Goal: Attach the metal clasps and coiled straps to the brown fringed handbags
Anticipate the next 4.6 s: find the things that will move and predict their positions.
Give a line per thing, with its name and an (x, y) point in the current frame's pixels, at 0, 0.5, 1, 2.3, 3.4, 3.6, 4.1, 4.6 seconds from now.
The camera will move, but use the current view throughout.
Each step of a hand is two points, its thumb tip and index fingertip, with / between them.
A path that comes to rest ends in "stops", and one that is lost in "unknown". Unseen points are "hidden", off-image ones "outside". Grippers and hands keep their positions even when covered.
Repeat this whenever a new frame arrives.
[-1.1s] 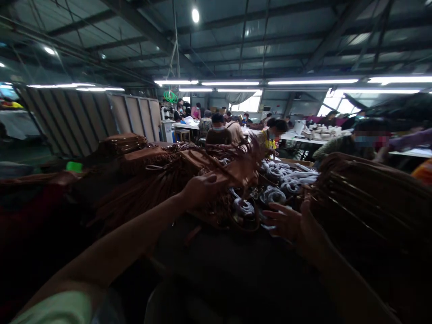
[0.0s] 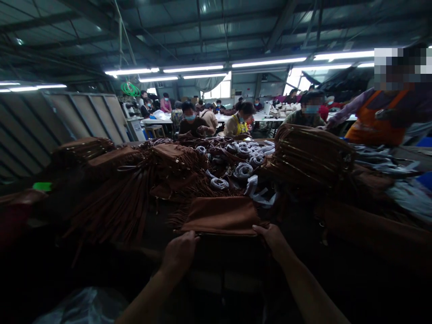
left hand: (198, 237)/(196, 241) (213, 238)/(210, 225) (231, 225)/(234, 219) (240, 233)/(244, 232) (240, 229)/(242, 229) stops
right hand: (252, 225)/(258, 231) (251, 224)/(257, 231) (245, 224)/(248, 220) (244, 223)/(253, 219) (294, 209)/(294, 207) (296, 211)/(294, 212) (249, 234)/(248, 239) (246, 230)/(246, 237)

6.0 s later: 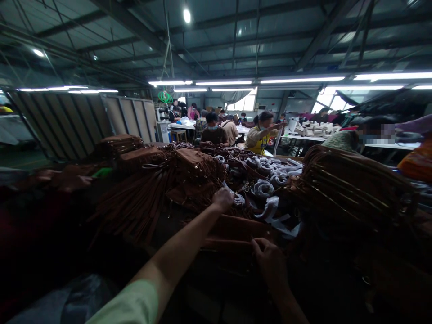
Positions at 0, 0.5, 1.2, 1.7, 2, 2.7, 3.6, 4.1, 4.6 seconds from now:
coiled strap wrapped in white: (236, 198) (240, 200) (240, 231) (230, 220) (230, 224) (216, 219) (216, 221) (217, 222) (219, 221)
left hand: (234, 196)/(229, 194) (236, 194)/(236, 191) (231, 224)/(233, 221) (226, 230)/(230, 223) (235, 241)/(238, 224) (245, 243)/(244, 241) (248, 240)/(247, 242) (253, 238)/(252, 238) (252, 239)/(254, 239)
right hand: (255, 240)/(252, 243) (257, 242)/(252, 244) (253, 244)/(250, 244) (256, 243)/(253, 244) (256, 243)/(254, 245) (253, 244)/(251, 245) (252, 243)/(249, 245) (263, 241)/(257, 242) (265, 223)/(265, 223)

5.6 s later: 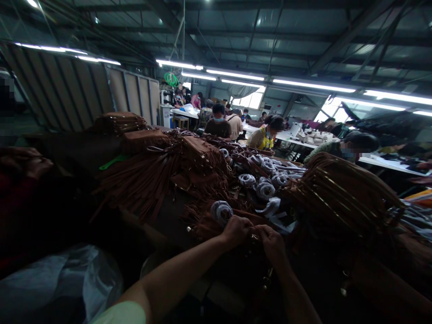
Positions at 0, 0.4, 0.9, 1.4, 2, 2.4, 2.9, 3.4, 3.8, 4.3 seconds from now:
brown fringed handbag: (235, 229) (235, 230) (236, 229) (234, 229) (235, 230) (236, 230) (232, 229) (243, 225) (245, 230) (241, 230)
coiled strap wrapped in white: (221, 212) (222, 212) (223, 212) (222, 211) (223, 212) (225, 217) (247, 252) (242, 274) hidden hidden
left hand: (254, 229)/(255, 229) (253, 230)/(254, 230) (251, 232)/(251, 229) (250, 233)/(248, 232) (248, 230)/(248, 226) (221, 213)/(222, 208) (233, 243)/(232, 233) (237, 220)/(239, 217) (228, 246)/(236, 228) (206, 242)/(202, 235)
right hand: (257, 226)/(253, 230) (258, 229)/(254, 233) (256, 231)/(253, 236) (255, 231)/(250, 236) (256, 232)/(251, 234) (247, 233)/(247, 223) (256, 256)/(250, 238) (254, 268)/(241, 255) (244, 249)/(238, 242) (246, 257)/(240, 252)

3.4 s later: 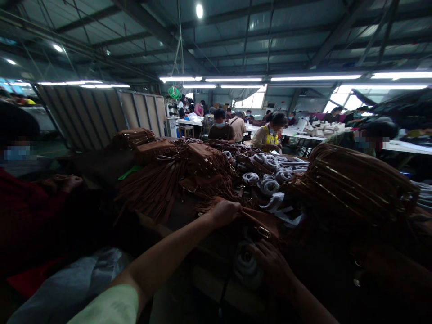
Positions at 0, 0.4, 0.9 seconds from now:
left hand: (240, 215)/(242, 212) (232, 238)/(240, 221) (212, 235)/(209, 230)
right hand: (259, 258)/(246, 246) (250, 242)/(245, 237) (252, 249)/(247, 245)

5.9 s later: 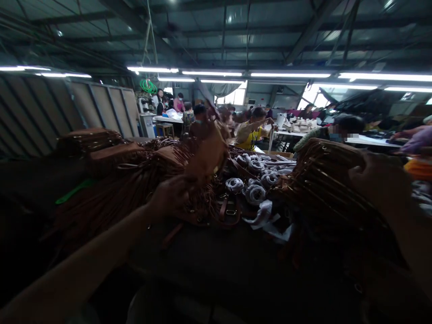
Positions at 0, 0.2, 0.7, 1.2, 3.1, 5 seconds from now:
brown fringed handbag: (207, 157) (221, 235) (218, 240) (220, 239) (221, 243) (220, 248)
left hand: (188, 194)/(193, 188) (202, 246)/(209, 246) (230, 281)/(235, 262) (208, 271)/(204, 268) (240, 279)/(242, 281) (248, 263)/(259, 265)
right hand: (350, 169)/(356, 158) (325, 202)/(323, 188) (257, 282)/(262, 267) (258, 272)/(254, 266) (253, 278)/(248, 280) (253, 292)/(249, 293)

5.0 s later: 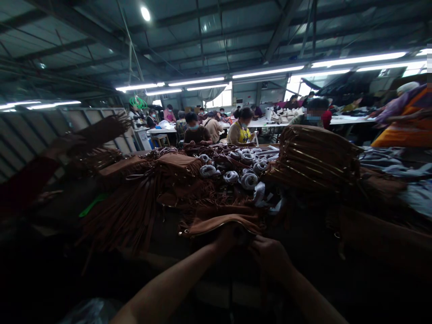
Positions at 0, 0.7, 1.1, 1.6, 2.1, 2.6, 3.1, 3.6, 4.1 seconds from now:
left hand: (245, 228)/(255, 230) (245, 239)/(250, 240) (245, 233)/(248, 235) (249, 238)/(247, 235) (249, 236)/(247, 235) (245, 238)/(246, 228) (246, 235)/(245, 228) (245, 229)/(245, 229) (245, 229)/(243, 225)
right hand: (252, 247)/(249, 251) (246, 231)/(243, 236) (249, 230)/(242, 226) (304, 212)/(302, 211) (312, 219)/(308, 218) (251, 256)/(253, 261) (249, 265)/(253, 273) (247, 261)/(250, 270) (251, 260)/(252, 255)

